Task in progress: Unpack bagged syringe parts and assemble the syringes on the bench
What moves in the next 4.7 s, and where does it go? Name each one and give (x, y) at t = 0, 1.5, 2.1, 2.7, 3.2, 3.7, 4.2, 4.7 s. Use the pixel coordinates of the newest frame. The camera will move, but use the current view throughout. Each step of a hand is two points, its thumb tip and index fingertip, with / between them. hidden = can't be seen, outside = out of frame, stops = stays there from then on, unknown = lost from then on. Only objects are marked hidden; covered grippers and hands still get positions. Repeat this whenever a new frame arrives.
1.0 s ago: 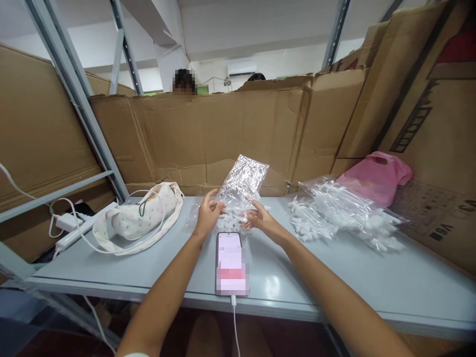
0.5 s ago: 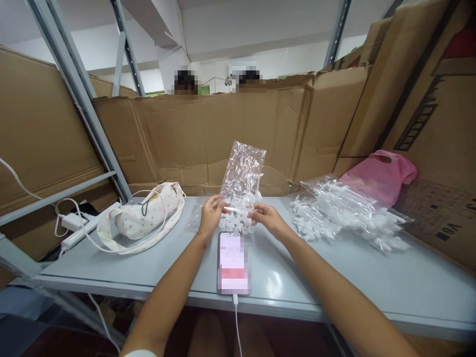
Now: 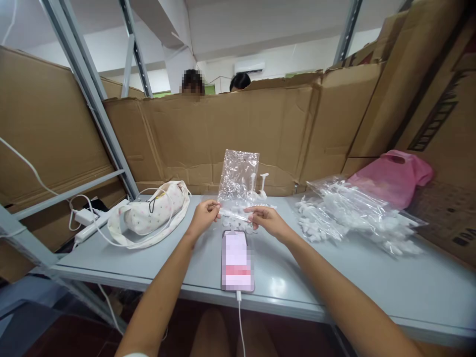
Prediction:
clear plastic bag: (238, 183) (206, 214) (207, 213) (209, 211) (209, 210) (206, 210) (212, 208) (208, 206)
left hand: (221, 207)/(221, 207) (197, 224)/(196, 214) (199, 219)/(203, 216) (200, 228)/(207, 228) (207, 230)/(211, 223) (209, 232)/(215, 223) (208, 229)/(213, 225) (223, 219)/(226, 214)
right hand: (249, 217)/(244, 213) (250, 218)/(248, 216) (251, 218)/(247, 216) (252, 218)/(248, 216) (253, 218)/(248, 215) (253, 218)/(248, 215) (254, 219)/(248, 216) (265, 210)/(260, 208)

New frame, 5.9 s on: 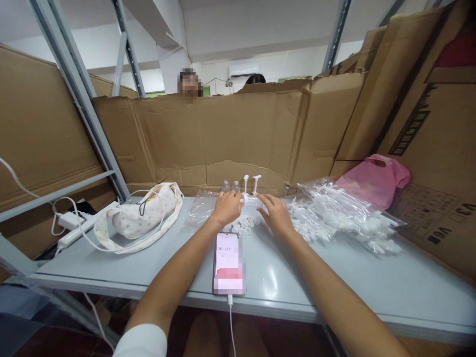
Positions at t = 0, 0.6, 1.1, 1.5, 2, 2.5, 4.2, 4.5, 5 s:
clear syringe barrel: (251, 201) (251, 200) (251, 200) (261, 199) (256, 209) (258, 201) (296, 187) (294, 187) (250, 207)
white syringe plunger: (241, 200) (241, 200) (241, 199) (249, 182) (241, 188) (246, 183) (268, 182) (269, 183) (266, 186)
left hand: (241, 202)/(240, 201) (239, 202)/(239, 203) (239, 200)/(239, 201) (240, 181)/(239, 169) (247, 183)/(255, 183) (256, 175)/(255, 181) (276, 185)/(274, 179) (276, 188)/(275, 188) (233, 215)/(233, 208)
right hand: (260, 208)/(256, 195) (261, 206)/(256, 195) (260, 206)/(256, 194) (258, 206)/(259, 197) (257, 207)/(249, 210) (252, 208)/(254, 205) (293, 188)/(292, 193) (290, 188)/(287, 189) (265, 197)/(244, 208)

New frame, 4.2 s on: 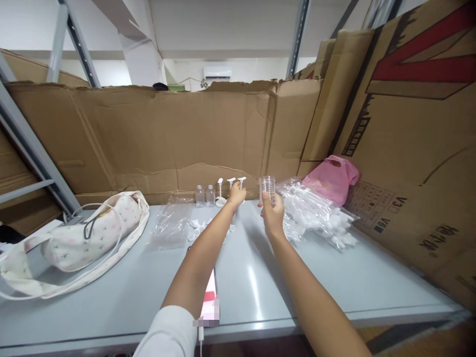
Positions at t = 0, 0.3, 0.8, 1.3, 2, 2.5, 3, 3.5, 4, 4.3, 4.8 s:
clear syringe barrel: (267, 191) (266, 191) (222, 217) (230, 245) (233, 257) (227, 242) (223, 239) (202, 267) (205, 281) (199, 284) (197, 260)
small white nozzle tip: hidden hidden hidden (202, 249) (212, 255) (209, 242) (204, 239) (182, 247) hidden hidden hidden
left hand: (250, 189)/(248, 182) (249, 193)/(249, 192) (204, 228)/(204, 220) (207, 258)/(205, 247) (215, 263)/(212, 252) (210, 247)/(211, 245) (207, 238)/(205, 248) (185, 227)/(193, 227) (158, 223)/(181, 250) (179, 223)/(178, 248) (181, 211)/(184, 233)
right hand: (265, 192)/(264, 197) (262, 192)/(259, 194) (236, 206)/(215, 218) (225, 226)/(207, 246) (226, 257)/(220, 259) (221, 249)/(212, 237) (215, 248)/(210, 233) (204, 239)/(193, 260) (204, 267)/(186, 287) (192, 266)/(188, 279) (189, 265)/(195, 250)

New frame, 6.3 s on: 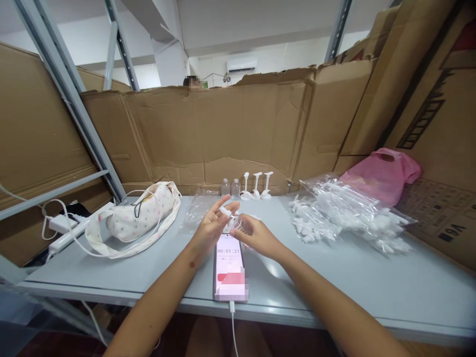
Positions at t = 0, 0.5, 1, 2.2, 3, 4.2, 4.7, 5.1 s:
clear syringe barrel: (239, 225) (240, 222) (241, 235) (232, 226) (235, 214) (228, 197) (225, 193) (223, 195)
small white nozzle tip: (225, 211) (225, 213) (225, 213) hidden hidden (225, 184) stops
left hand: (229, 215)/(230, 198) (232, 214)/(229, 204) (230, 218)/(230, 207) (224, 211)/(221, 225) (226, 216)/(228, 211) (229, 186)/(228, 184) (228, 189)/(225, 182) (228, 197)/(228, 190)
right hand: (230, 232)/(234, 229) (235, 228)/(238, 215) (231, 232)/(232, 235) (240, 230)/(233, 217) (243, 220)/(247, 207) (250, 213)/(254, 191) (254, 213)/(253, 197) (309, 200)/(314, 193)

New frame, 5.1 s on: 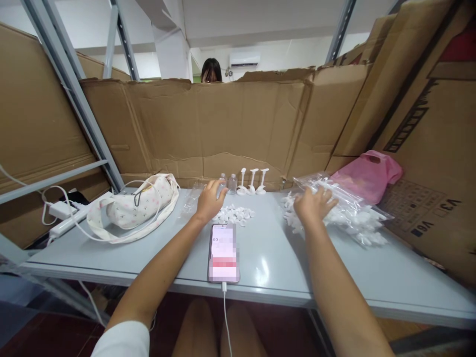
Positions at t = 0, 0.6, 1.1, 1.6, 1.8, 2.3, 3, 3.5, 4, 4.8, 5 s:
clear bag of syringe parts: (338, 195) (319, 190) (267, 171) (212, 197) (217, 197) (225, 196) (241, 199) (249, 205) (274, 183) (270, 177) (267, 179)
clear syringe with white plunger: hidden hidden hidden (220, 192) (224, 190) (229, 194) (229, 197) (235, 210) (220, 191) (241, 199) (241, 199)
left hand: (225, 189)/(225, 183) (216, 203)/(220, 201) (232, 208)/(234, 194) (212, 193)/(219, 191) (205, 190)/(216, 188) (196, 187)/(211, 185) (210, 198)/(212, 192) (226, 225)/(231, 207) (212, 204)/(212, 190) (232, 201)/(232, 197) (231, 192)/(232, 186)
right hand: (300, 195)/(305, 189) (325, 187)/(332, 184) (286, 182)/(281, 168) (233, 210)/(230, 191) (252, 192)/(262, 180) (255, 196)/(254, 194) (268, 198)/(270, 196) (269, 201)/(268, 197) (305, 188)/(305, 182) (303, 189)/(300, 186) (299, 190)/(298, 186)

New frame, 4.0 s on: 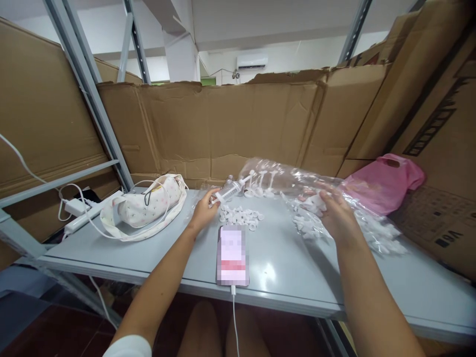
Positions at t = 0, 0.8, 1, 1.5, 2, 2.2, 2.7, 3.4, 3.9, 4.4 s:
clear bag of syringe parts: (286, 185) (281, 179) (277, 182) (281, 197) (291, 183) (288, 181) (292, 182) (295, 180) (294, 176) (298, 179)
clear syringe with white plunger: (229, 192) (250, 201) (251, 201) (250, 202) stops
left hand: (221, 205)/(221, 191) (240, 203)/(240, 198) (239, 193)/(241, 188) (236, 198)/(236, 195) (242, 199)/(237, 202) (241, 202)/(238, 203) (244, 206)/(242, 205) (243, 207)/(242, 207) (242, 206)/(240, 207) (230, 190)/(234, 192)
right hand: (319, 192)/(319, 185) (316, 193)/(313, 189) (312, 194)/(310, 190) (297, 198)/(292, 191) (305, 201)/(306, 181) (306, 196)/(301, 188) (296, 197)/(290, 193) (314, 192)/(309, 177) (308, 195)/(303, 183) (316, 192)/(314, 186)

